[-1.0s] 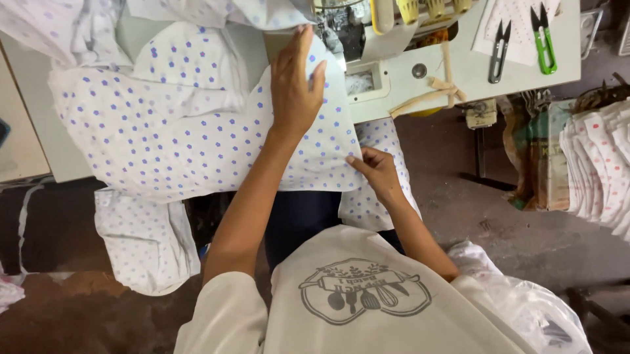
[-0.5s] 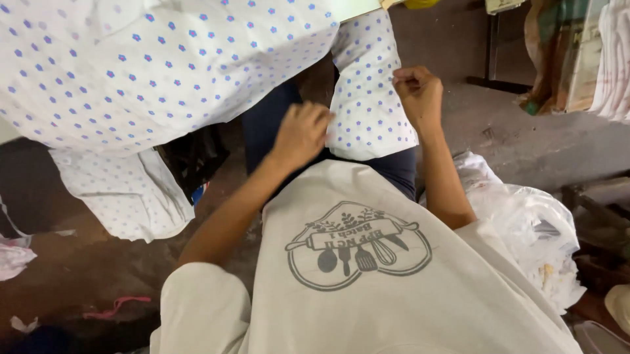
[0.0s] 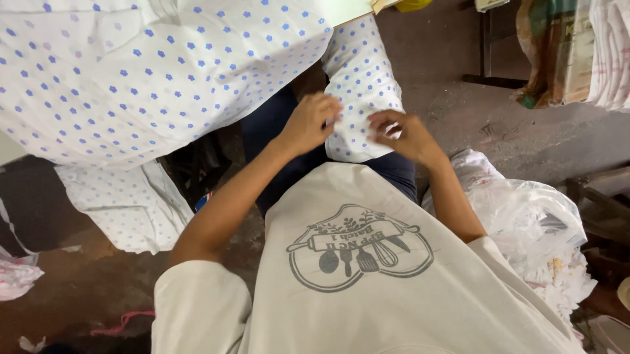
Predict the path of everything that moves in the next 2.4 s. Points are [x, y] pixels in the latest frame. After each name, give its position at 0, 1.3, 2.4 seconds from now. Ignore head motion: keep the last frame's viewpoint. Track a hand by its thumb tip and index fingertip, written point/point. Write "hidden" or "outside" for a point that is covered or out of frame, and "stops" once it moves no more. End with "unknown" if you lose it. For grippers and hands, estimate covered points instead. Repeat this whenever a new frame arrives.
small white fabric piece with blue dots: [362, 98] [280, 4] [237, 123]
left hand: [338, 120]/[338, 118] outside [132, 103]/[88, 102]
right hand: [373, 136]/[372, 120] [312, 19]/[318, 16] [381, 99]/[386, 95]

